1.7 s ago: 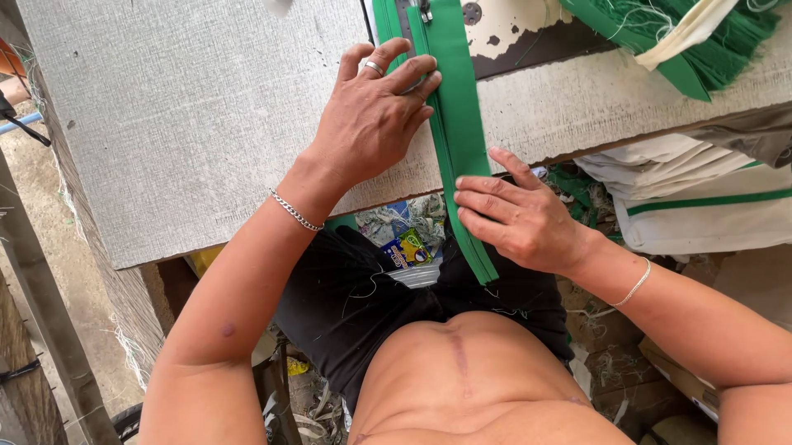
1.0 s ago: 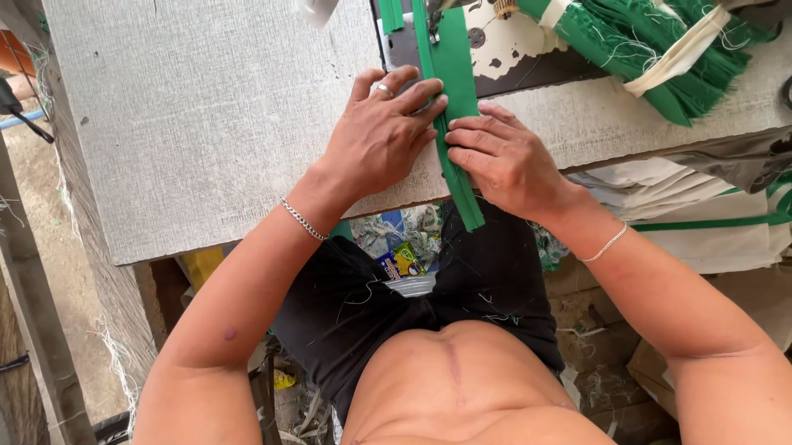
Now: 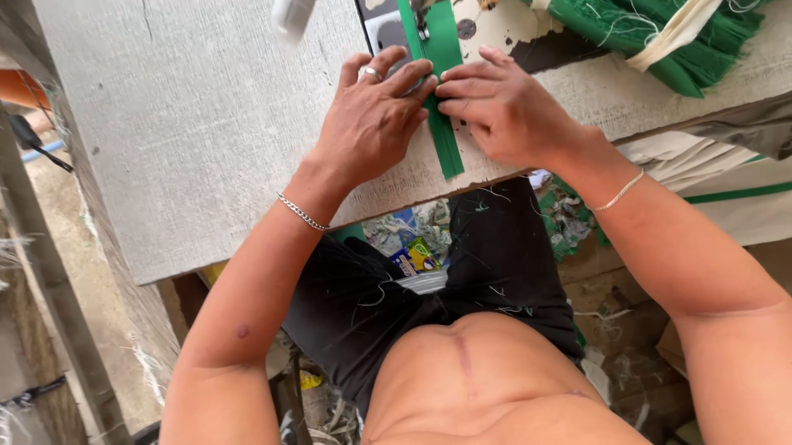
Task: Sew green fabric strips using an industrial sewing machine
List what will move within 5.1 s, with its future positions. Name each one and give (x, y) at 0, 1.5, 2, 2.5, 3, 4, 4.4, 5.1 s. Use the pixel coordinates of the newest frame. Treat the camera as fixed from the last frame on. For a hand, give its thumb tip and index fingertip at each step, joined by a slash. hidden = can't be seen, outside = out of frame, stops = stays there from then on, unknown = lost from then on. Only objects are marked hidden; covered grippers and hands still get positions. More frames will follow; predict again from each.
green fabric strip with zipper: (439, 52) (440, 60) (435, 34) (433, 38) (434, 47) (438, 46) (439, 47) (435, 53)
left hand: (423, 114)/(431, 83) (416, 85)/(422, 101) (438, 84)/(436, 80) (441, 100)/(435, 102) (434, 122)/(434, 89) (439, 86)/(428, 101) (430, 92)/(431, 104) (433, 130)/(435, 95)
right hand: (459, 115)/(439, 109) (445, 94)/(448, 94) (440, 82)/(454, 75) (447, 94)/(444, 89) (456, 104)/(446, 94) (451, 95)/(452, 80) (446, 95)/(456, 91) (456, 102)/(444, 95)

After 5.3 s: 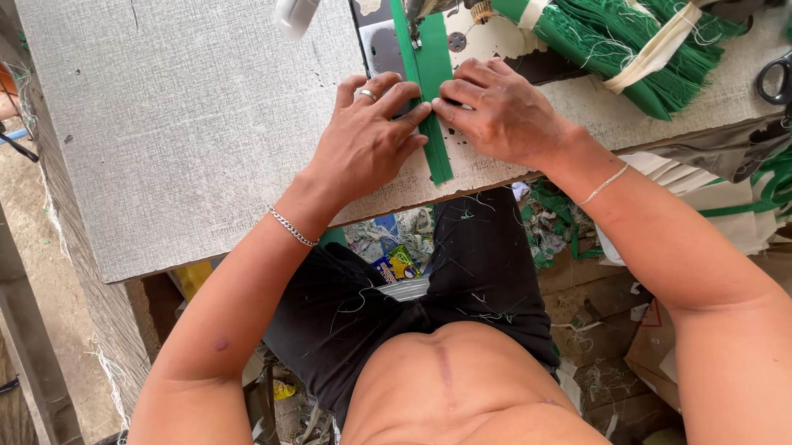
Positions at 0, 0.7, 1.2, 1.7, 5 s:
green fabric strip with zipper: (428, 56) (426, 37) (428, 40) (425, 40) (403, 32)
left hand: (425, 139)/(425, 106) (420, 111)/(421, 77) (419, 109)/(422, 74) (422, 112)/(423, 69) (414, 111)/(409, 69)
right hand: (441, 109)/(436, 100) (442, 81)/(435, 73) (440, 73)/(435, 66) (448, 67)/(437, 63) unknown

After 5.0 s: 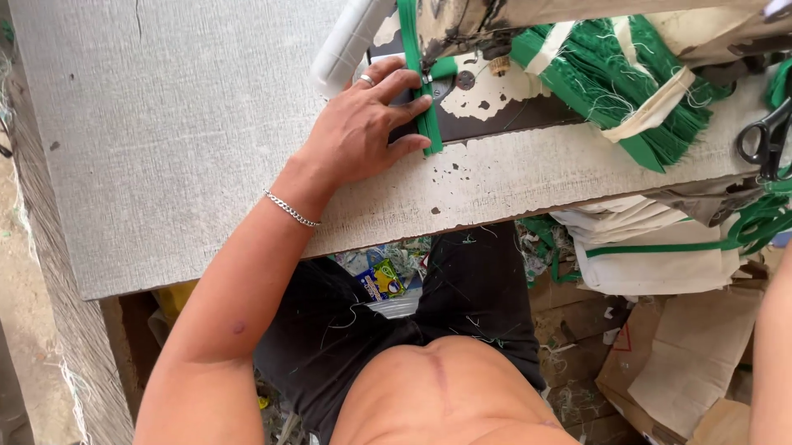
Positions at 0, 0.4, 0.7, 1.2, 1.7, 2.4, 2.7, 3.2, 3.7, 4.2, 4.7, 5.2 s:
green fabric strip with zipper: (427, 68) (424, 68) (429, 63) (454, 79) (454, 79) (456, 76) (456, 72) (457, 72) (453, 72) (419, 51) (409, 42) (406, 4)
left hand: (432, 144)/(429, 102) (432, 144)/(429, 101) (435, 137)/(431, 98) (415, 99)/(424, 85) (422, 112)/(431, 103) (422, 112)/(436, 100) (420, 115)/(435, 103) (429, 125)/(437, 101) (426, 126)/(432, 100) (430, 122)/(429, 89) (421, 120)/(419, 82) (420, 113)/(394, 99)

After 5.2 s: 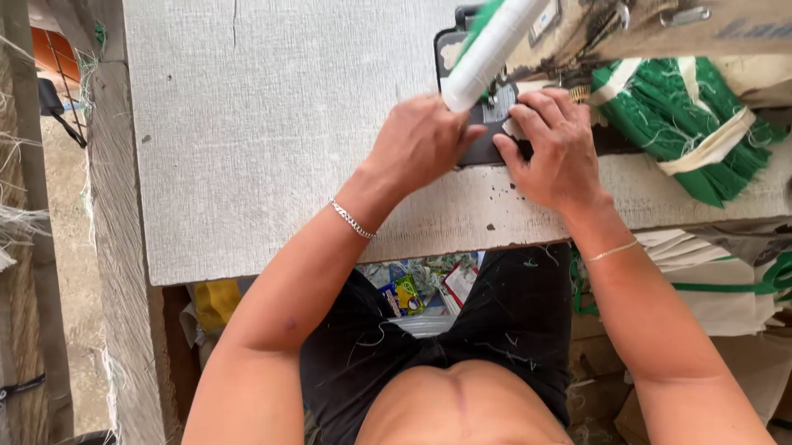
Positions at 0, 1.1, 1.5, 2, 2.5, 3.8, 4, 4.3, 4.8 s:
green fabric strip with zipper: (476, 37) (466, 45) (466, 36) (468, 31) (430, 41) (447, 28) (445, 28) (435, 22) (442, 28)
left hand: (477, 137)/(452, 122) (470, 138)/(466, 98) (463, 124)/(466, 98) (443, 35)/outside (419, 49)/(415, 23) outside outside outside outside/(239, 28)
right hand: (497, 136)/(512, 112) (499, 138)/(513, 116) (476, 188)/(473, 149) (479, 191)/(465, 151) (460, 217)/(450, 165) (437, 200)/(445, 148) (437, 201)/(445, 149) (440, 203)/(456, 162) (447, 200)/(464, 175)

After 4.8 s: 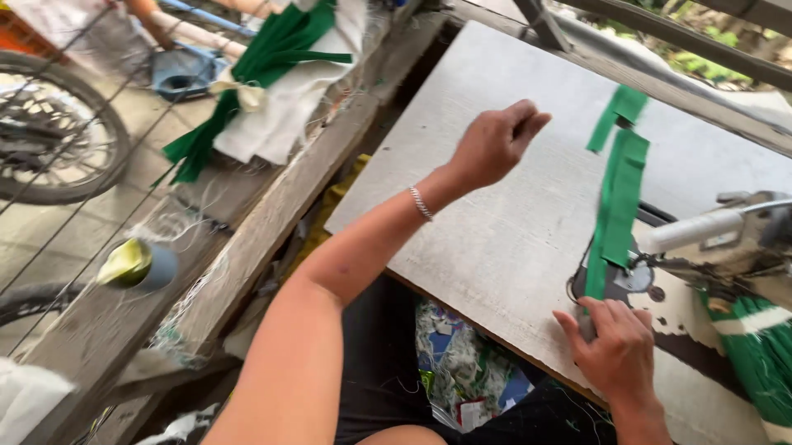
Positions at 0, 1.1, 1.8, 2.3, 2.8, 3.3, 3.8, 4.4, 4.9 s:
green fabric strip with zipper: (619, 204) (623, 209) (623, 209) (623, 209) (653, 220) (684, 239) (727, 374) stops
long green zipper tape: hidden (592, 399) (568, 379) (599, 382) (606, 360) (608, 355) (615, 357) (584, 365) (585, 349)
left hand: (541, 119)/(516, 134) (544, 340)/(548, 343) (583, 311)/(578, 293) (618, 305)/(624, 303) (616, 294)/(614, 284) (618, 294)/(622, 282) (626, 308)/(638, 305) outside outside
right hand: (555, 315)/(579, 307) (531, 373)/(574, 320) (541, 434)/(535, 430) outside/(559, 424) (571, 428)/(575, 405) (584, 425)/(593, 413) unknown

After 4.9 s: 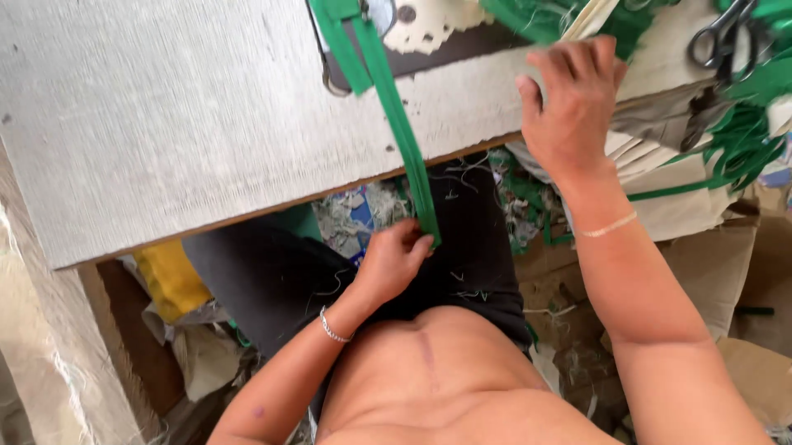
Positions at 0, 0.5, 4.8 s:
long green zipper tape: (398, 124) (365, 97) (365, 97)
left hand: (428, 238)/(415, 243) (387, 266)/(383, 246) unknown
right hand: (523, 76)/(530, 69) (519, 13)/(534, 15) unknown

